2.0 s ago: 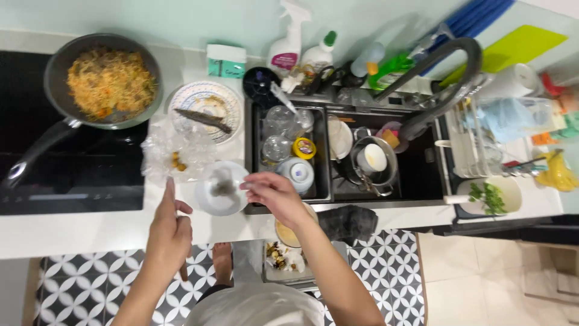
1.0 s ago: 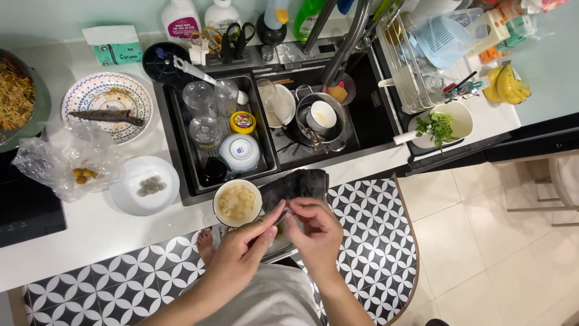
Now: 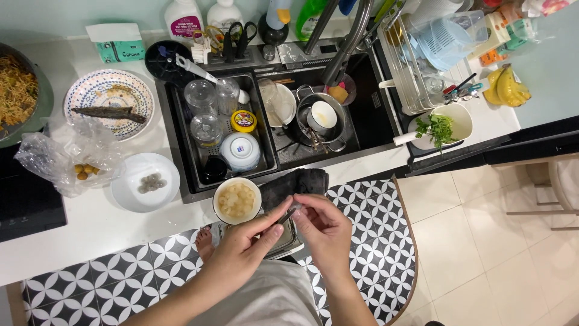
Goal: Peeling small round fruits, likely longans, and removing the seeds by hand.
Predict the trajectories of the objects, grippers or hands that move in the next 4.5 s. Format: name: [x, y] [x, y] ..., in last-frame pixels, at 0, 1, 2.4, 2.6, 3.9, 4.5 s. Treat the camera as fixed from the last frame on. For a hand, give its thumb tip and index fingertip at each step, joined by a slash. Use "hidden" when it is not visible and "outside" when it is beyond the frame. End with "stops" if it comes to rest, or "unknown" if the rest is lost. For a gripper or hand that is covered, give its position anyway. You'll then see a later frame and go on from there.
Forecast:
small knife with wooden handle: [284, 217] [291, 221] [293, 219] [292, 219] [278, 233] hidden
peeled longan: [297, 207] [303, 209] [305, 210] [303, 212] [287, 229] hidden
left hand: [281, 232]/[289, 200] [290, 235]/[298, 202] [288, 234]/[296, 204] [289, 230]/[297, 203] [276, 243]/[286, 223] [252, 254]/[253, 233]
right hand: [295, 215]/[298, 199] [304, 217]/[305, 198] [305, 216]/[306, 201] [302, 215]/[306, 202] [297, 230]/[294, 222] [223, 197]/[224, 187]

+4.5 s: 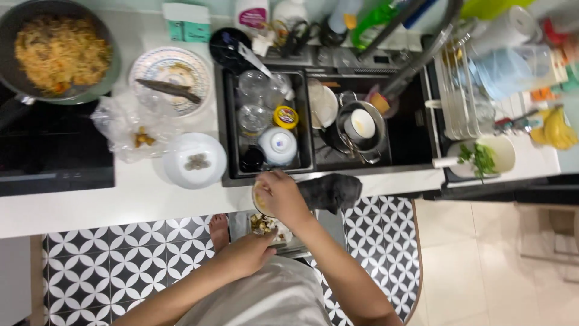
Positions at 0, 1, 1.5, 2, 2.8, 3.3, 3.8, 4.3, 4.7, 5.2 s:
small knife with wooden handle: hidden [285, 217] [332, 230] [326, 225] [177, 158] [253, 197] [323, 226] [332, 238] stops
peeled longan: hidden [298, 203] [342, 221] [338, 213] hidden hidden hidden hidden hidden hidden
left hand: [274, 251]/[275, 231] [283, 232]/[289, 201] [328, 245]/[338, 216] [322, 234]/[334, 210] [181, 166]/[174, 164] [261, 205]/[259, 192] [315, 239]/[324, 203] [327, 253]/[341, 221] [327, 246]/[341, 217] [330, 246]/[339, 211]
right hand: [255, 191]/[258, 182] [302, 212]/[303, 196] [339, 230]/[348, 225] [340, 220]/[346, 217] [387, 323]/[371, 325] [298, 223]/[298, 213] [339, 231]/[340, 214] [337, 236]/[343, 220] [338, 227]/[344, 216] [345, 233]/[349, 214]

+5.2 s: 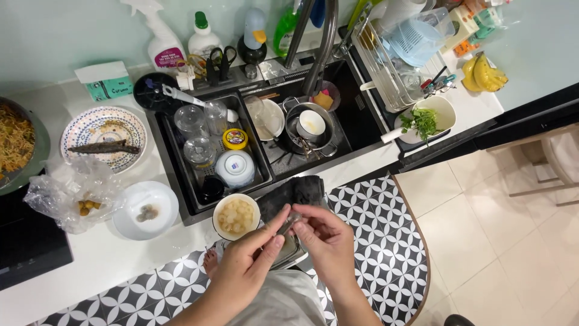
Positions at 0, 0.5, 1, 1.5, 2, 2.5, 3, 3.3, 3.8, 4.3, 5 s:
left hand: [283, 240]/[286, 206] [289, 244]/[294, 214] [282, 239]/[288, 208] [282, 242]/[287, 211] [272, 236]/[281, 210] [280, 243]/[285, 212] [277, 231]/[286, 206] [280, 228]/[290, 203] [276, 230]/[288, 206] [282, 237]/[289, 206] [283, 238]/[289, 211]
right hand: [298, 224]/[299, 206] [298, 229]/[302, 218] [300, 223]/[300, 208] [291, 220]/[295, 210] [293, 217]/[293, 206] [292, 223]/[295, 212] [293, 219]/[294, 202] [297, 218]/[301, 201] [299, 215]/[298, 199] [297, 220]/[297, 205] [293, 221]/[298, 209]

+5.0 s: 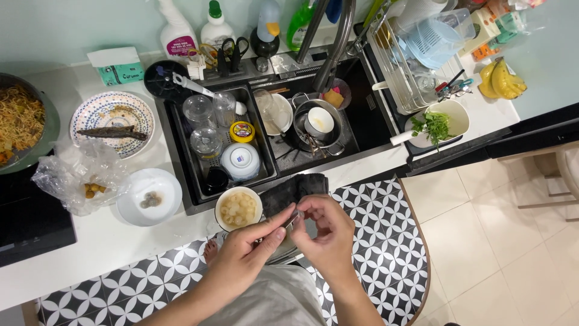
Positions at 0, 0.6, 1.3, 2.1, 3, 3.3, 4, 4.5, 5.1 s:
small knife with wooden handle: [289, 223] [287, 225] [283, 228] hidden hidden [244, 220] [277, 227] [275, 217] [273, 209]
peeled longan: [299, 214] [297, 216] [294, 216] [253, 209] hidden hidden hidden hidden hidden
peeled longan: hidden hidden hidden hidden [179, 188] [257, 205] [288, 215] [285, 202] [288, 199]
left hand: [285, 235]/[293, 208] [283, 237]/[291, 208] [281, 241]/[289, 211] [264, 257]/[263, 230] [228, 250]/[229, 236] [232, 233]/[239, 209] [274, 242]/[282, 212] [272, 230]/[274, 196] [271, 221]/[275, 187]
right hand: [296, 218]/[302, 206] [298, 222]/[302, 210] [297, 224]/[301, 212] [245, 211]/[252, 203] [190, 185]/[181, 181] [263, 209]/[262, 196] [292, 225]/[296, 216] [284, 209]/[291, 205] [294, 205]/[297, 193]

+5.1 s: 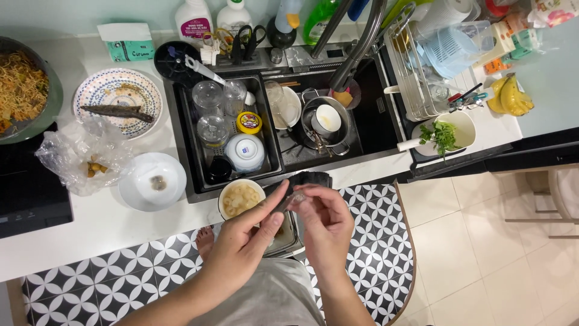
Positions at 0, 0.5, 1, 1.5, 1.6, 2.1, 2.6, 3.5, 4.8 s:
small knife with wooden handle: [282, 206] [290, 215] [284, 203] [291, 213] [292, 212] [290, 215] [294, 216] [287, 218] [264, 232]
peeled longan: [298, 197] [302, 203] [305, 191] [303, 201] [304, 200] [304, 203] [303, 206] [300, 208] [275, 228]
left hand: [280, 219]/[285, 184] [287, 230]/[299, 195] [282, 218]/[293, 184] [288, 229]/[299, 196] [291, 228]/[300, 196] [288, 227]/[297, 190] [291, 230]/[299, 198] [284, 232]/[295, 202] [266, 236]/[270, 212]
right hand: [303, 204]/[307, 192] [302, 211]/[308, 201] [308, 198]/[316, 185] [304, 209]/[307, 193] [303, 207]/[308, 194] [307, 208]/[309, 192] [304, 210]/[305, 199] [301, 214]/[304, 200] [276, 227]/[274, 223]

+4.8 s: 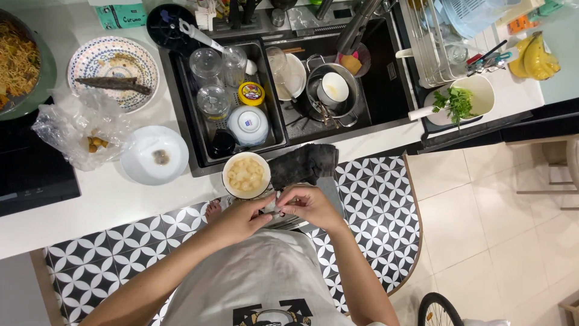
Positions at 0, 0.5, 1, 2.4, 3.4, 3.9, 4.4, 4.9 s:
small knife with wooden handle: [270, 214] [205, 191] [143, 170] [92, 165] [259, 145] [303, 140] [311, 135] [274, 186]
shallow white bowl: [155, 155] [155, 155] [155, 155] [155, 155] [168, 138] [345, 99] [344, 91] [379, 81]
peeled longan: [280, 210] [261, 179] hidden hidden hidden hidden hidden hidden
left hand: [271, 218]/[275, 194] [253, 231]/[253, 207] [163, 157]/[154, 156] [110, 169]/[105, 170] [148, 158]/[139, 164] [322, 106]/[318, 110] [321, 109]/[318, 111] [284, 125]/[280, 125]
right hand: [282, 209]/[280, 205] [261, 184]/[261, 174] [253, 184]/[256, 182] [171, 213]/[167, 210] [455, 271]/[409, 267] [478, 152]/[471, 159] [430, 141]/[428, 147] [353, 173]/[356, 175]

